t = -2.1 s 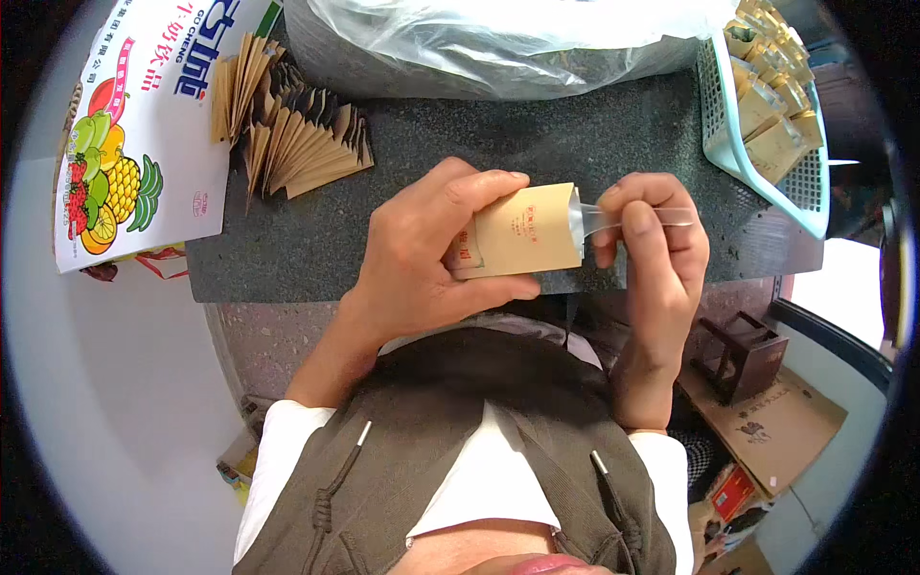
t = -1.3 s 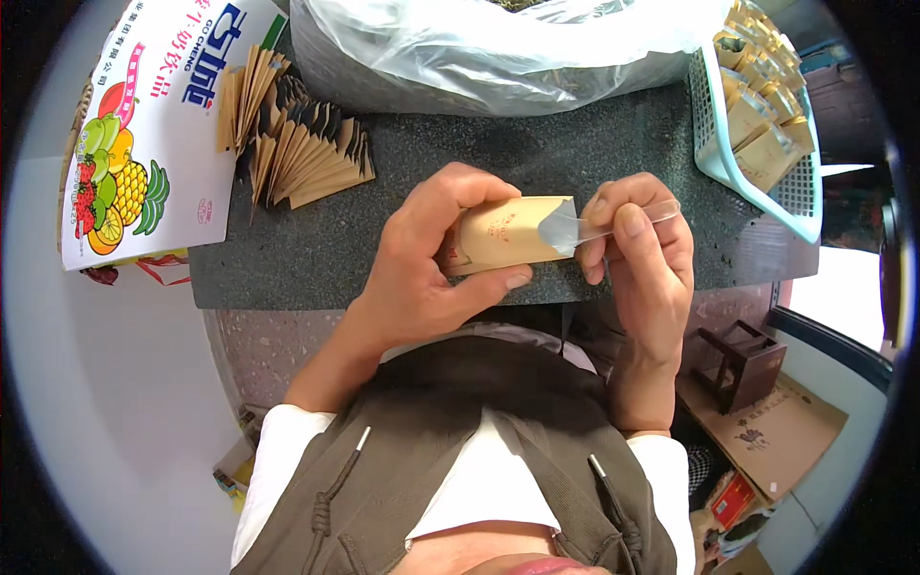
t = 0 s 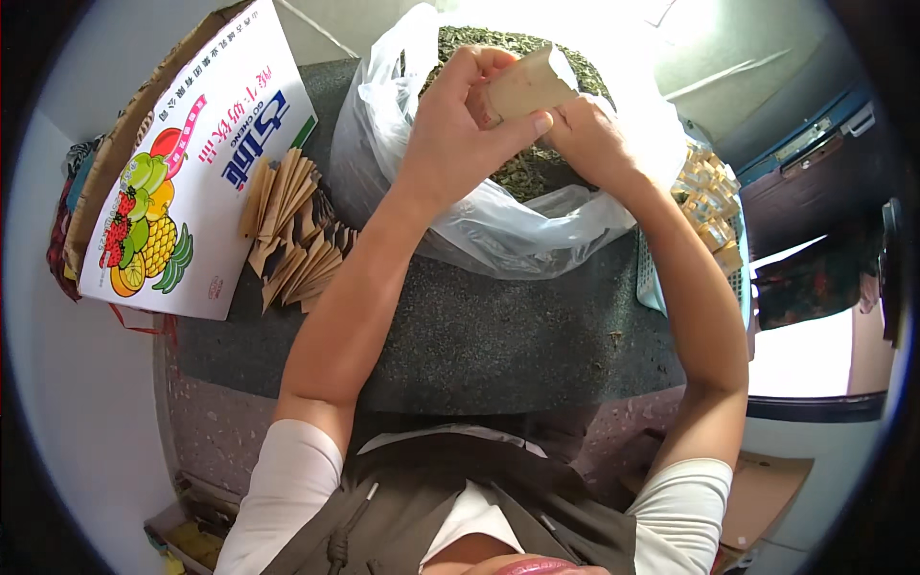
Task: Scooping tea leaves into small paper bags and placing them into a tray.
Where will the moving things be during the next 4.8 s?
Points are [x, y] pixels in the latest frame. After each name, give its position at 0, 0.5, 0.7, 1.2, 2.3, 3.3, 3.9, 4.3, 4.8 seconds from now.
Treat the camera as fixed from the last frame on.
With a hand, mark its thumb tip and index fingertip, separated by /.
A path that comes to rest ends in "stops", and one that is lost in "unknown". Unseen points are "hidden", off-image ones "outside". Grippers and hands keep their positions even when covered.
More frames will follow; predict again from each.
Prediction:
clear plastic spoon: [625, 133] [590, 89] [616, 81] [577, 87] [604, 73] [593, 96] [725, 178] [786, 239] [712, 318]
small kraft paper bag: [526, 86] [515, 92] [519, 98] [523, 98] [517, 94] [519, 70] [515, 79] [736, 181] [727, 298]
left hand: [544, 120]/[511, 70] [534, 125]/[505, 79] [537, 131]/[509, 84] [540, 133]/[512, 92] [540, 130]/[507, 83] [538, 93]/[520, 79] [545, 114]/[535, 98] [516, 94]/[527, 87] [456, 62]/[460, 78]
right hand: [545, 107]/[543, 119] [616, 65]/[599, 77] [654, 57]/[635, 72] [599, 76]/[579, 78] [638, 49]/[617, 62] [623, 79]/[609, 76] [565, 73]/[559, 68] [772, 168]/[767, 162] [723, 284]/[722, 280]

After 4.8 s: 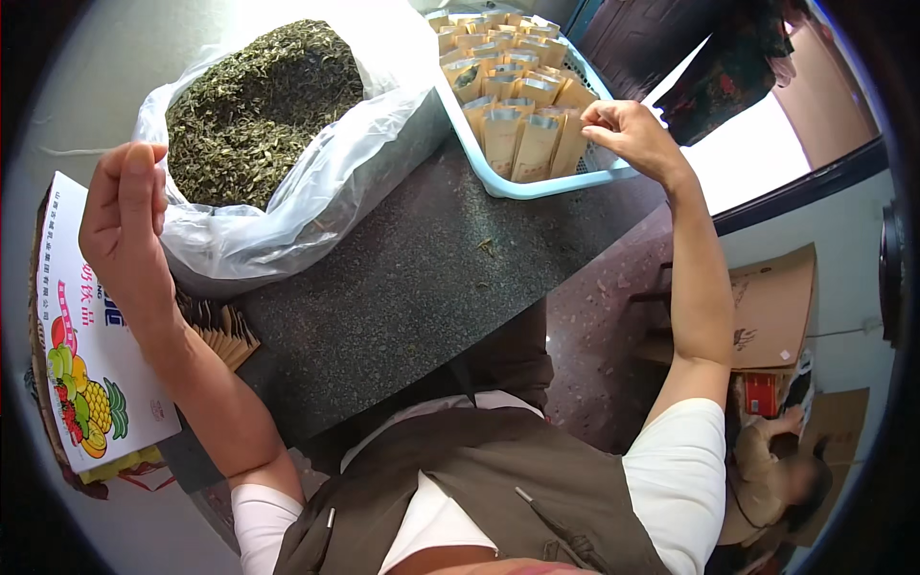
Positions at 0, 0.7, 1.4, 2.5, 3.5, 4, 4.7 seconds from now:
clear plastic spoon: [564, 173] [528, 292] [470, 308] [473, 302] [473, 303] [473, 307] hidden
small kraft paper bag: [572, 141] [544, 155] [544, 155] hidden hidden hidden hidden
stack of empty kraft paper bags: [218, 333] [218, 333] [218, 333] [218, 333] [188, 328] [195, 352] [376, 280]
left hand: [137, 151]/[156, 151] [157, 202]/[220, 178] outside/[574, 520] [249, 378]/[154, 330] [235, 344]/[183, 287] [228, 369]/[213, 330] [392, 302]/[382, 228]
right hand: [587, 130]/[587, 126] [499, 236]/[483, 237] [436, 262]/[413, 261] [446, 247]/[423, 244] [448, 248]/[425, 245] [449, 251]/[427, 246] [433, 314]/[426, 280]

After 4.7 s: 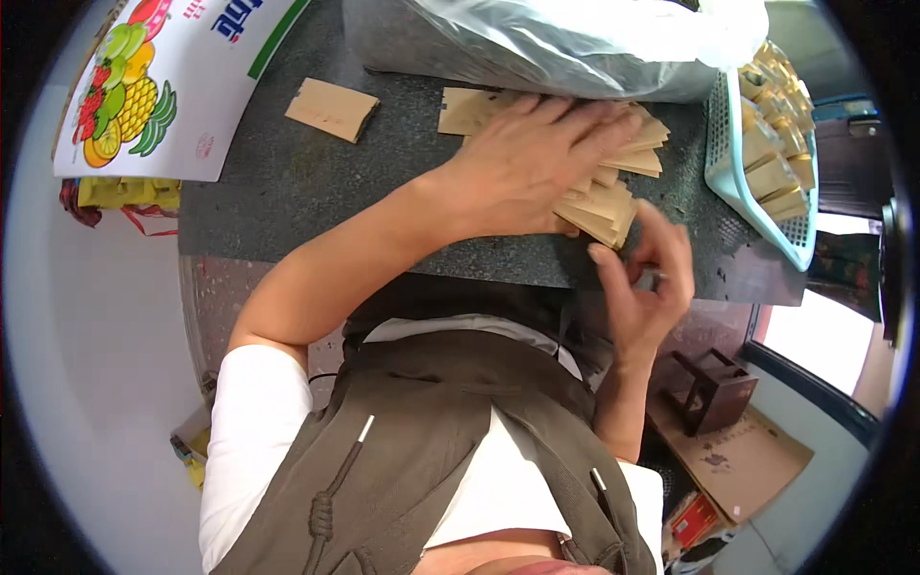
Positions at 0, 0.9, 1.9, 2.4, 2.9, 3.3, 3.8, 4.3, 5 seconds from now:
clear plastic spoon: hidden hidden [629, 222] [599, 239] [714, 23] outside outside outside outside
stack of empty kraft paper bags: [592, 165] [571, 156] stops
small kraft paper bag: [332, 109] [349, 110] [487, 190] [521, 220] [588, 2] outside outside outside outside
left hand: [573, 197]/[631, 126] [321, 125]/[332, 90] [443, 210]/[439, 207] [513, 257]/[516, 174] [609, 51]/outside outside outside outside outside
right hand: [612, 240]/[636, 205] [714, 229]/[709, 192] [712, 221]/[679, 212] [616, 256]/[608, 237] [767, 5]/[725, 8] unknown

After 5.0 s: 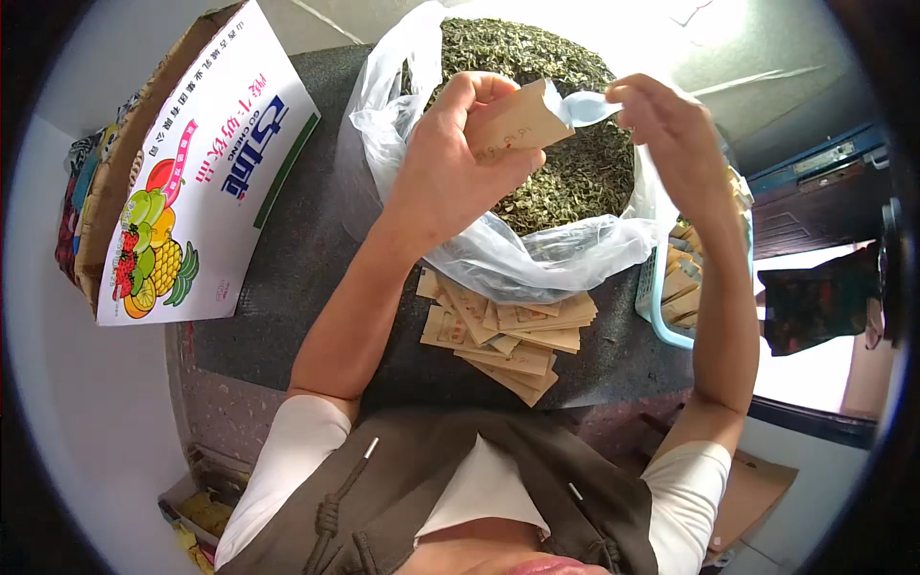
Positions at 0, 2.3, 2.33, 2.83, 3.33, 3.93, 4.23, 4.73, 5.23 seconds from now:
clear plastic spoon: [595, 108] hidden hidden hidden hidden [656, 370] [654, 369] [592, 365] [574, 356]
small kraft paper bag: [515, 122] [567, 153] [566, 154] [714, 310] [689, 309] [668, 306] [668, 306] hidden hidden
small kraft paper bag: hidden hidden hidden hidden hidden hidden [446, 302] [462, 331] [499, 344]
left hand: [534, 153]/[510, 101] [565, 102]/[613, 136] [552, 102]/[599, 118] [533, 237]/[538, 153] [441, 300]/[445, 244] [461, 317]/[467, 306] [432, 321]/[438, 312] [425, 337]/[427, 330] [483, 358]/[490, 353]
right hand: [625, 96]/[610, 95] [651, 167]/[637, 148] [662, 163]/[648, 148] [736, 320]/[735, 311] [708, 324]/[711, 302] [729, 334]/[677, 308] [719, 342]/[678, 334] [654, 375]/[632, 349] [583, 365]/[579, 349]

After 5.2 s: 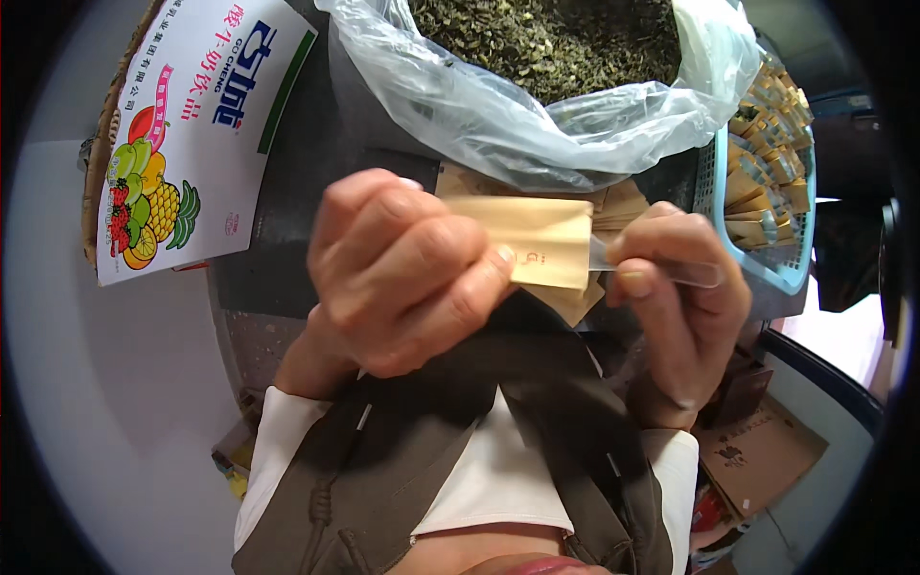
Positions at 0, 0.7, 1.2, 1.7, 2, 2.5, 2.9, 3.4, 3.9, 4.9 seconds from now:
clear plastic spoon: [618, 259] [661, 195] [675, 61] outside outside outside outside outside outside outside
small kraft paper bag: [517, 241] [558, 203] [580, 58] [559, 14] [525, 2] outside outside [534, 3] outside outside
left hand: [500, 262]/[501, 252] [579, 243]/[589, 126] [592, 98]/[593, 13] [598, 53]/outside [558, 31]/outside [547, 21]/outside [546, 18]/outside [562, 26]/outside [556, 12]/outside [552, 20]/outside
right hand: [632, 271]/[626, 250] [701, 166]/[662, 163] [718, 58]/[685, 52] outside outside outside outside outside outside outside

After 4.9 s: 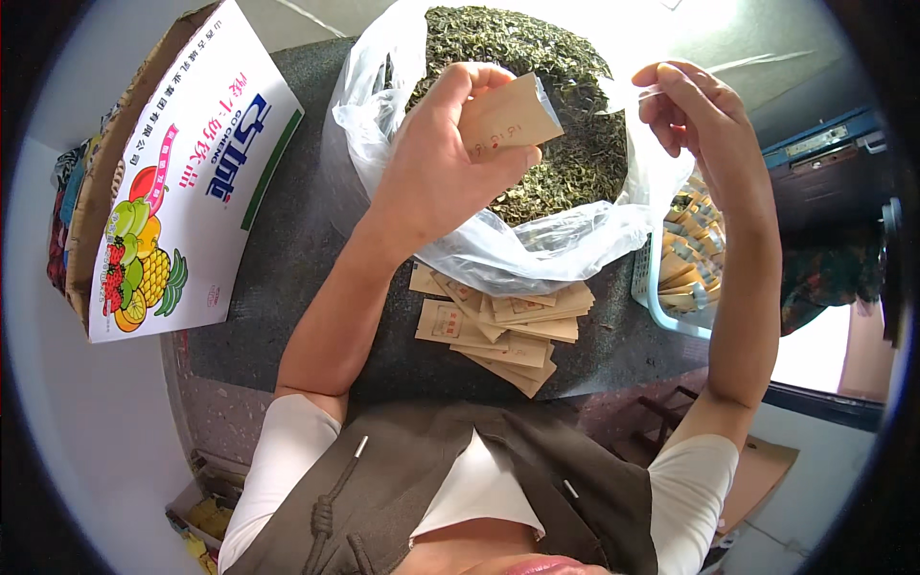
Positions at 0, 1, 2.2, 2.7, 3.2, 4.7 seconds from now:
clear plastic spoon: [611, 98] [595, 128] hidden hidden [734, 347] [589, 339]
small kraft paper bag: [507, 119] [513, 90] [719, 312] [701, 304] [691, 308] hidden
left hand: [529, 151]/[507, 86] [517, 93]/[530, 91] [547, 230]/[546, 120] [440, 317]/[434, 261] [424, 292]/[435, 270] [364, 327]/[351, 332]
right hand: [661, 72]/[634, 86] [628, 123]/[613, 108] [747, 327]/[746, 314] [717, 319]/[718, 298] [725, 334]/[715, 311] [665, 335]/[628, 324]

